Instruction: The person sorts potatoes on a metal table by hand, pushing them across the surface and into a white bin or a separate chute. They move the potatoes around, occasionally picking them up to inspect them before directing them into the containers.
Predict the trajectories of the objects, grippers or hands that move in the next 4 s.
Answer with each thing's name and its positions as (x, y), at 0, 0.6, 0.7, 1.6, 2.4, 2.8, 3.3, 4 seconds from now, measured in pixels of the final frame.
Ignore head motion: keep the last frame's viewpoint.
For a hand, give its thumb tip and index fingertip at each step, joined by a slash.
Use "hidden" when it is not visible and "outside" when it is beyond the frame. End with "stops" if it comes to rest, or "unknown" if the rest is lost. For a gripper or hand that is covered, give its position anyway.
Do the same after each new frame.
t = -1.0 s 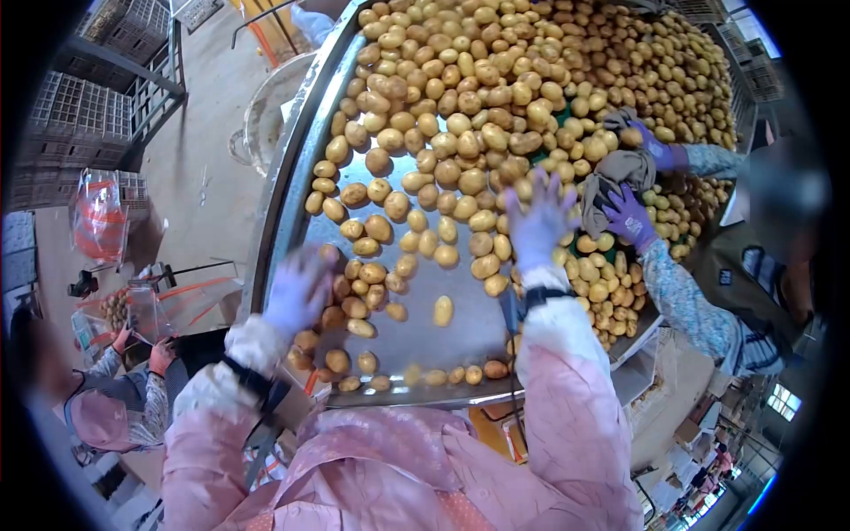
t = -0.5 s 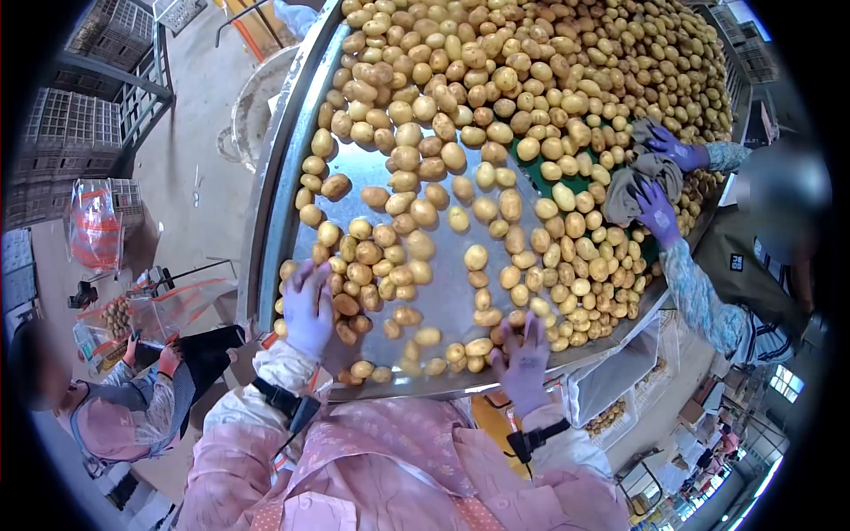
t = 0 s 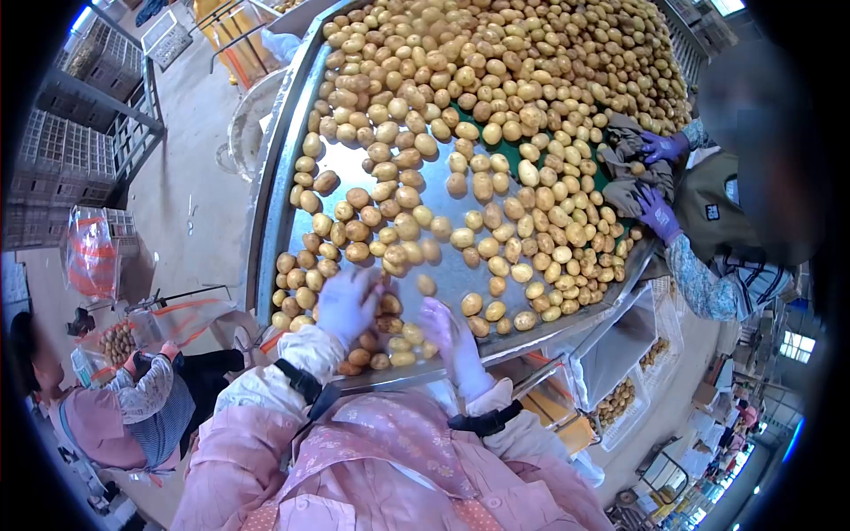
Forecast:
loose yellow potatoes: (398, 272) (421, 281) (408, 280) (410, 287) (367, 236) (410, 277) (422, 291) (401, 278)
left hand: (384, 299)/(384, 277) (382, 285)/(401, 265) (370, 280)/(391, 255) (402, 351)/(415, 328) (306, 238)/(302, 215) (374, 322)/(375, 283) (397, 300)/(398, 283) (392, 346)/(402, 326)
right hand: (437, 316)/(432, 297) (459, 272)/(457, 255) (440, 280)/(436, 267) (571, 402)/(567, 399) (409, 179)/(424, 145) (479, 319)/(477, 291) (461, 363)/(464, 338) (426, 307)/(443, 276)

